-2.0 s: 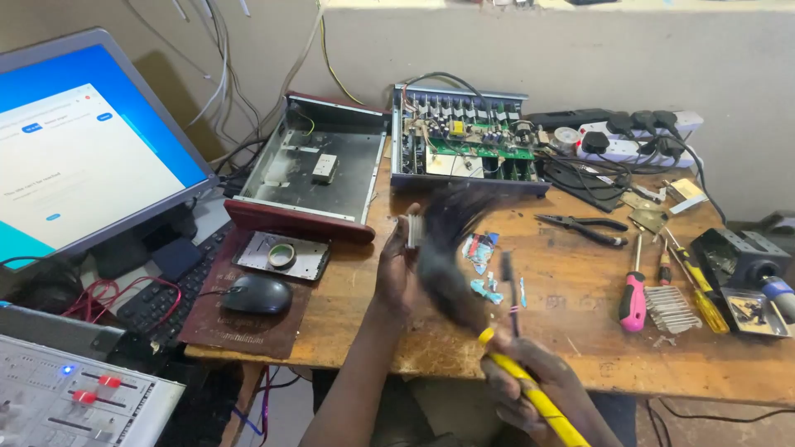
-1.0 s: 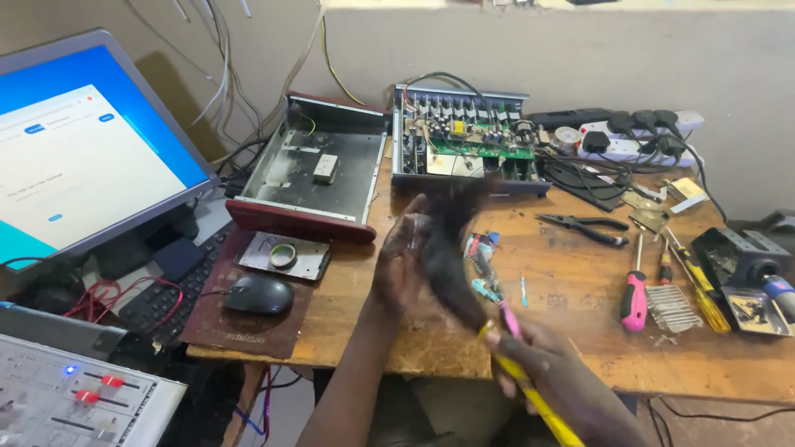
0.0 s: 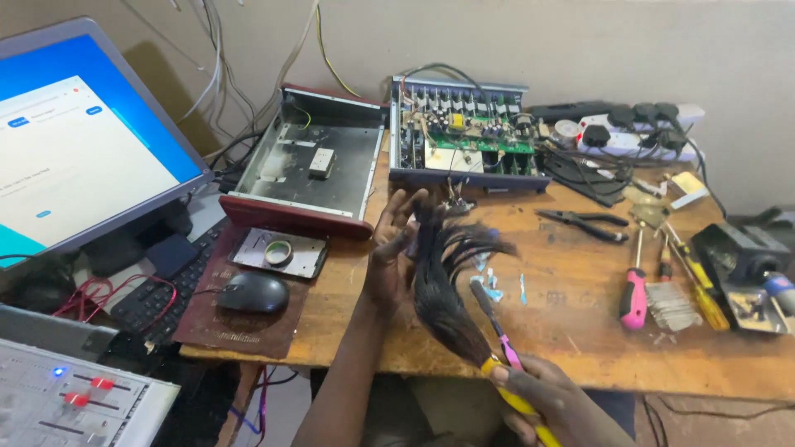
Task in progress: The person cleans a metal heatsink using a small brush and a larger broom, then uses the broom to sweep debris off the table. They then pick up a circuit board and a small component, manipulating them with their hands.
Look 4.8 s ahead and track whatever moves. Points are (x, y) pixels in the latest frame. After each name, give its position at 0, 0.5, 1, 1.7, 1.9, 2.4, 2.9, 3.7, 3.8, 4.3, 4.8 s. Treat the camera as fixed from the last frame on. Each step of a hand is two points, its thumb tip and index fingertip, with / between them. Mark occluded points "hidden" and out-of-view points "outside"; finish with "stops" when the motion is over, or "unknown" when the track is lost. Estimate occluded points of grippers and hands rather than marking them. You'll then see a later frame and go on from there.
hair broom with yellow handle: (488, 364) (473, 363) (543, 316) (563, 320) (544, 320) (438, 145) (346, 193) (457, 197) (487, 230) (552, 327) (543, 313)
pink and black toothbrush: (504, 341) (486, 349) (570, 313) (592, 322) (571, 321) (451, 158) (348, 175) (477, 188) (508, 226) (576, 334) (569, 318)
small shiny metal heatsink: (411, 226) (410, 224) (376, 189) (348, 160) (344, 162) (322, 137) (266, 82) (333, 160) (332, 160) (332, 154) (341, 163)
small grey metal block: (322, 161) (322, 161) (322, 161) hidden hidden hidden hidden hidden hidden (317, 145) (318, 156)
left hand: (413, 227)/(401, 190) (406, 215)/(395, 187) (315, 169)/(300, 136) (351, 179)/(356, 153) (349, 182)/(354, 154) (318, 158)/(322, 130) (275, 111)/(261, 71) (323, 163)/(338, 143) (319, 165)/(336, 140) (316, 158)/(331, 134) (571, 293)/(589, 265)
right hand: (489, 371)/(499, 383) (469, 369)/(487, 389) (545, 322)/(535, 341) (564, 324)/(551, 344) (550, 329)/(531, 318) (434, 172)/(451, 125) (355, 189)/(347, 193) (468, 214)/(462, 193) (507, 253)/(494, 226) (560, 361)/(564, 324) (545, 337)/(552, 311)

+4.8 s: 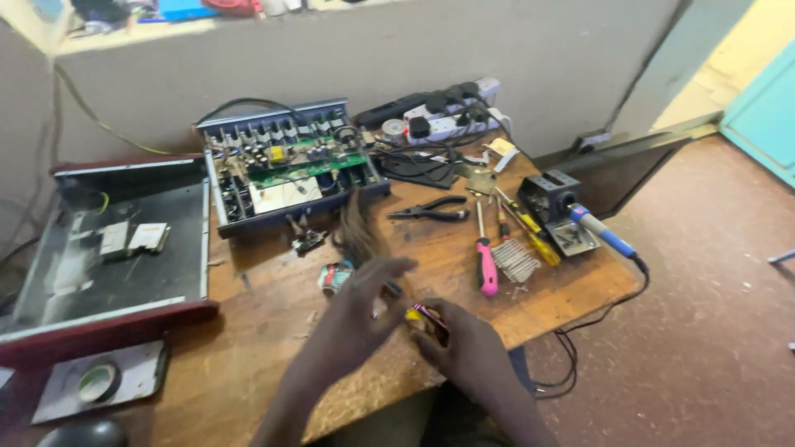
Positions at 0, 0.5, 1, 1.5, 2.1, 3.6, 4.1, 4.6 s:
hair broom with yellow handle: (412, 315) (390, 330) stops
pink and black toothbrush: (429, 314) (466, 305) (468, 321) (424, 311) stops
large finned metal heatsink: (514, 261) (526, 259) (413, 262) (331, 307) (310, 317) (299, 327) (295, 323) (297, 316)
left hand: (409, 300)/(416, 266) (540, 274)/(518, 237) (377, 274)/(419, 240) (294, 314)/(319, 293) (270, 303)/(296, 300) (259, 316)/(279, 311) (268, 332)/(278, 314) (301, 316)/(285, 293)
right hand: (418, 339)/(420, 310) (477, 332)/(482, 334) (457, 323)/(454, 312) (454, 304)/(455, 275) (323, 298)/(320, 312) (304, 301)/(301, 308) (331, 262)/(322, 274) (301, 299)/(293, 315)

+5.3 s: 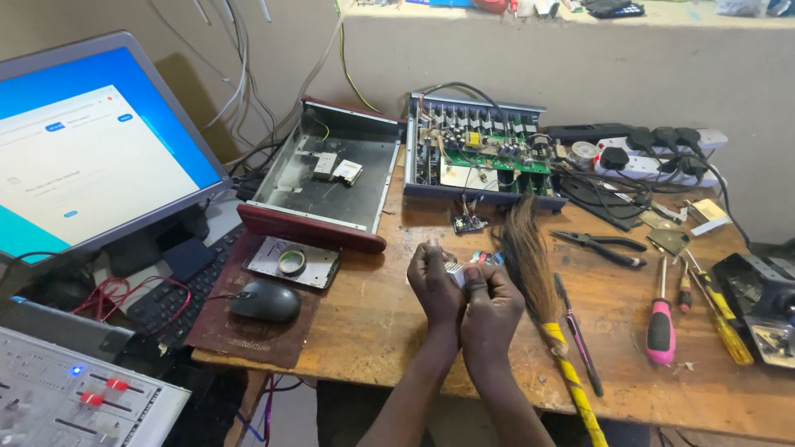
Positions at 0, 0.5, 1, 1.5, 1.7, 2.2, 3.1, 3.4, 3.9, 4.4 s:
pink and black toothbrush: (576, 332) (576, 332) (576, 332) (576, 332) (576, 332) (576, 332) (572, 307) (597, 302) (458, 317) (448, 306)
large finned metal heatsink: (455, 273) (462, 271) (456, 263) (448, 262) (451, 259) (464, 251) (427, 268) (431, 272) (429, 266) (434, 256)
left hand: (430, 244)/(446, 264) (439, 235)/(460, 260) (427, 226)/(451, 251) (418, 221)/(439, 248) (432, 219)/(449, 251) (444, 215)/(457, 226) (402, 253)/(426, 249) (403, 249)/(450, 244) (399, 243)/(446, 239) (404, 232)/(450, 230)
right hand: (473, 271)/(464, 283) (485, 263)/(472, 272) (472, 262)/(459, 262) (485, 261)/(471, 289) (474, 264)/(461, 295) (470, 274)/(472, 290) (569, 314)/(578, 311) (588, 300)/(598, 301) (452, 318)/(461, 339) (446, 306)/(450, 328)

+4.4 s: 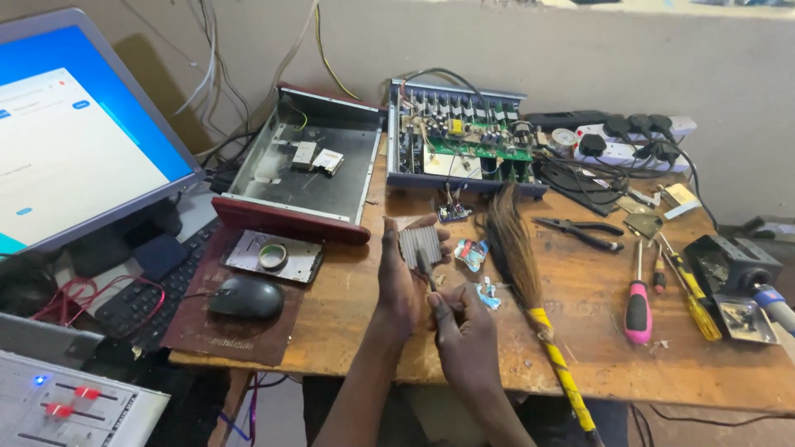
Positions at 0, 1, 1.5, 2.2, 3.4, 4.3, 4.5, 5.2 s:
pink and black toothbrush: (436, 296) (461, 303) (474, 298) (453, 296) (475, 284) hidden hidden hidden
large finned metal heatsink: (420, 246) (425, 265) (427, 261) (405, 261) (418, 243) (424, 249) (429, 262) (434, 282)
left hand: (389, 222)/(435, 219) (446, 285)/(445, 243) (436, 287)/(451, 246) (397, 255)/(439, 222) (406, 231)/(459, 218) (397, 230)/(418, 232) (410, 236)/(418, 237) (405, 236)/(418, 262)
right hand: (433, 295)/(437, 317) (456, 309)/(455, 315) (469, 304)/(468, 302) (453, 297)/(450, 300) (455, 287)/(456, 282) (443, 253)/(441, 251) (448, 245)/(438, 247) (454, 254)/(439, 268)

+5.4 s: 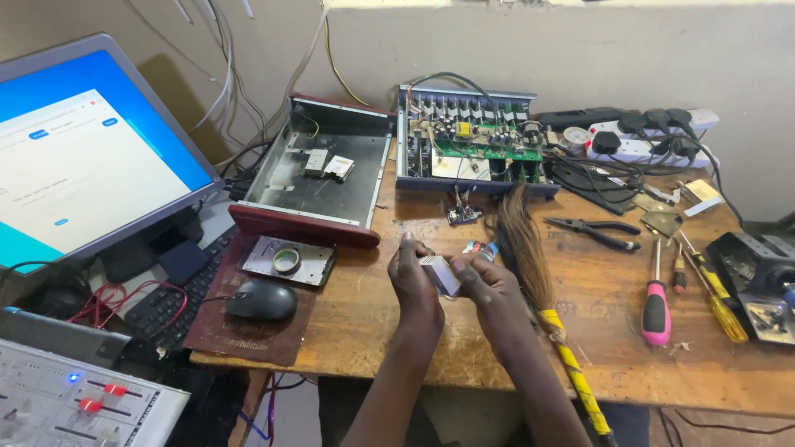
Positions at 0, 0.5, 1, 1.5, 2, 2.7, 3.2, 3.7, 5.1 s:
hair broom with yellow handle: (548, 317) (548, 317) (548, 317) (552, 313) (656, 360) (471, 344) (532, 311) (519, 290) (578, 300)
large finned metal heatsink: (440, 274) (435, 273) (429, 274) (408, 264) (414, 249) (416, 237) (426, 246) (415, 257) (415, 235)
left hand: (408, 236)/(423, 259) (402, 235)/(425, 260) (399, 236)/(415, 258) (401, 254)/(401, 249) (386, 234)/(415, 223) (391, 214)/(425, 204) (405, 231)/(417, 220) (400, 228)/(426, 216) (386, 228)/(404, 222)
right hand: (451, 260)/(445, 271) (449, 258)/(443, 265) (441, 270)/(442, 259) (539, 306)/(553, 307) (534, 295)/(529, 282) (486, 332)/(478, 301) (488, 313)/(518, 292) (533, 271)/(495, 263) (562, 278)/(567, 265)

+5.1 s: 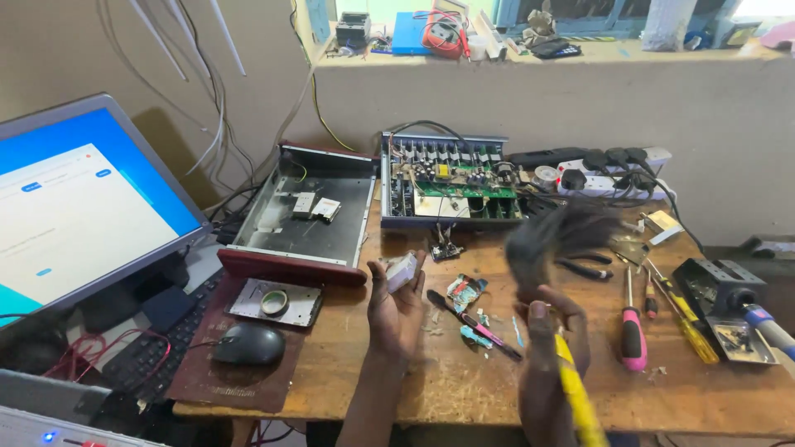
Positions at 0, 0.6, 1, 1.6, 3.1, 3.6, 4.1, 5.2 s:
hair broom with yellow handle: (553, 329) (558, 329) (577, 319) (515, 340) (514, 356) (522, 359) (506, 373) (510, 368)
left hand: (372, 266)/(390, 259) (362, 271)/(411, 252) (383, 265)/(396, 257) (380, 253)/(429, 253) (378, 257)/(448, 261) (389, 254)/(469, 270) (380, 251)/(430, 238) (395, 259)/(434, 257)
right hand: (539, 309)/(542, 296) (545, 311)/(545, 296) (577, 321)/(576, 308) (496, 343)/(480, 338) (498, 360)/(494, 346) (532, 340)/(507, 338) (509, 359)/(494, 346) (510, 361)/(493, 356)

